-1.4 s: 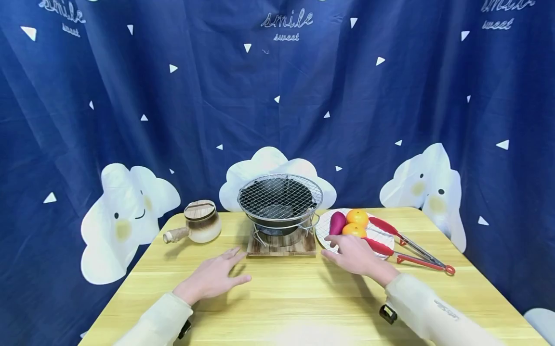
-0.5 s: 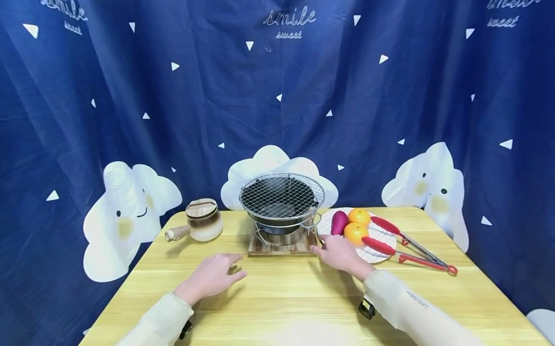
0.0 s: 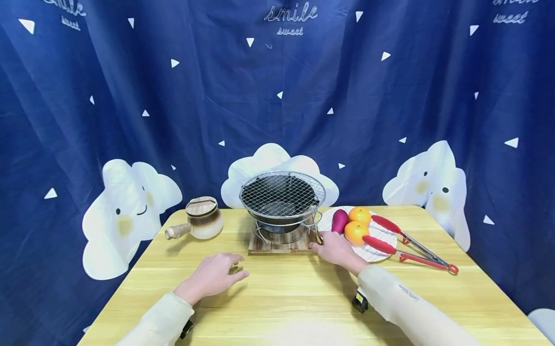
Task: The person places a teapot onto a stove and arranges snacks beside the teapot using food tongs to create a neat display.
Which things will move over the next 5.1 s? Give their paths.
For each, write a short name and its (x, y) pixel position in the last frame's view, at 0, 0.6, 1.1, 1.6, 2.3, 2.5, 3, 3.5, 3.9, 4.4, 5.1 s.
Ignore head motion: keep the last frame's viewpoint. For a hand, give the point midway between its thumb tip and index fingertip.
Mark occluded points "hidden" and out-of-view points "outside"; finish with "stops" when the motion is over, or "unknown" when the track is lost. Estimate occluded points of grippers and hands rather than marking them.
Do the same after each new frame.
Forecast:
left hand: (243, 267) (243, 267) (236, 260) (219, 240) (195, 221) (187, 216) (173, 214) (173, 220) (174, 226) (177, 235) (178, 235)

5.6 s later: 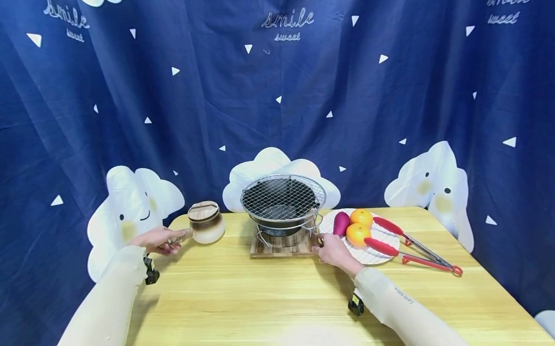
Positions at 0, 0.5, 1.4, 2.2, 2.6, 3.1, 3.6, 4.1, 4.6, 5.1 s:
brown and cream ceramic teapot with side handle: (206, 224) (205, 223) (205, 224) (205, 224) (205, 224) (205, 223) (206, 224) (205, 223) (207, 220) (209, 206)
left hand: (182, 239) (181, 238) (181, 237) (183, 237) (183, 237) (183, 237) (184, 236) (184, 236) (186, 231) (187, 216)

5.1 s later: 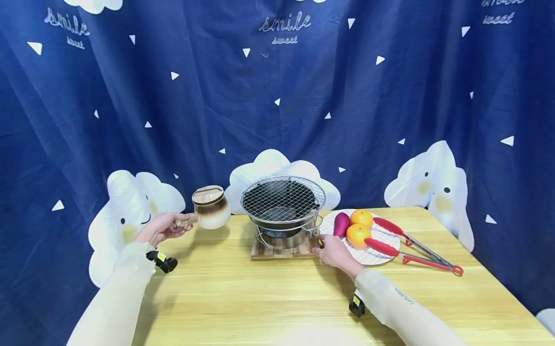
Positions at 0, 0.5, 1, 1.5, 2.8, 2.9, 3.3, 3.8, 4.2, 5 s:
brown and cream ceramic teapot with side handle: (210, 209) (211, 195) (215, 184) (224, 172) (263, 172) (264, 173) (268, 174) stops
left hand: (188, 218) (187, 205) (191, 192) (199, 179) (239, 176) (240, 176) (244, 177) (245, 178) (245, 177) (227, 178)

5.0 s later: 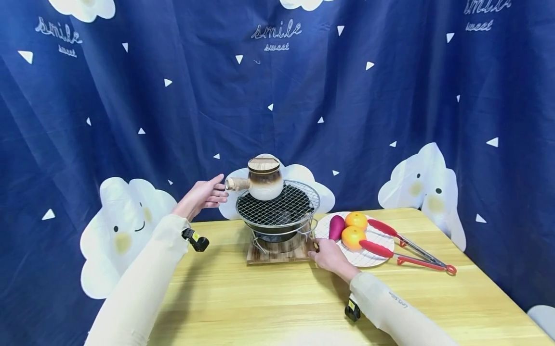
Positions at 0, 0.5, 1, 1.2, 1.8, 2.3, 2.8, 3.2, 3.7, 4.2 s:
left hand: (221, 182) (211, 201) (213, 217) (218, 224) (232, 240) (243, 249) (248, 253) stops
right hand: (309, 247) (309, 247) (308, 247) (309, 246) (308, 247) (309, 247) (309, 247) (308, 247) (313, 246) (325, 246)

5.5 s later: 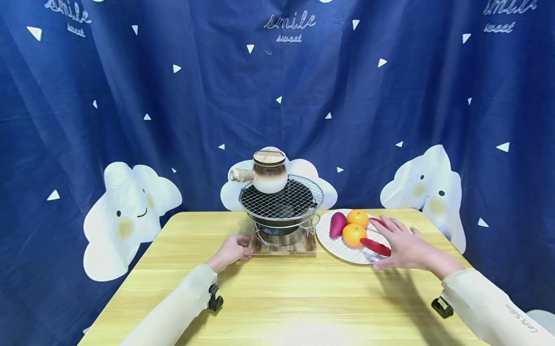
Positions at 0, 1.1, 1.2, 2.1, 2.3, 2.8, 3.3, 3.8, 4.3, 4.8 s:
right hand: (370, 245) (394, 245) (396, 245) (403, 248) (405, 249) (404, 252) stops

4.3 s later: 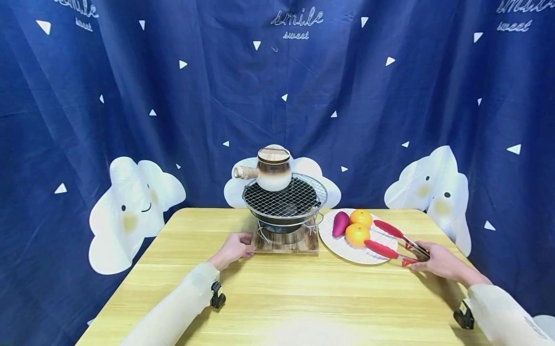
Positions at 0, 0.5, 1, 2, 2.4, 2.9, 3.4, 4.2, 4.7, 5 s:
red and steel food tongs: (410, 251) (409, 250) (407, 248) (400, 248) (400, 248) (400, 248) (402, 248) (404, 241) (404, 229) (401, 223)
orange: (357, 235) (357, 235) (357, 235) (357, 235) (357, 235) (357, 235) (359, 235) (359, 226) (358, 215) (355, 210)
right hand: (409, 260) (410, 257) (407, 253) (400, 249) (401, 249) (402, 249) (403, 250) (404, 242) (403, 233) (400, 225)

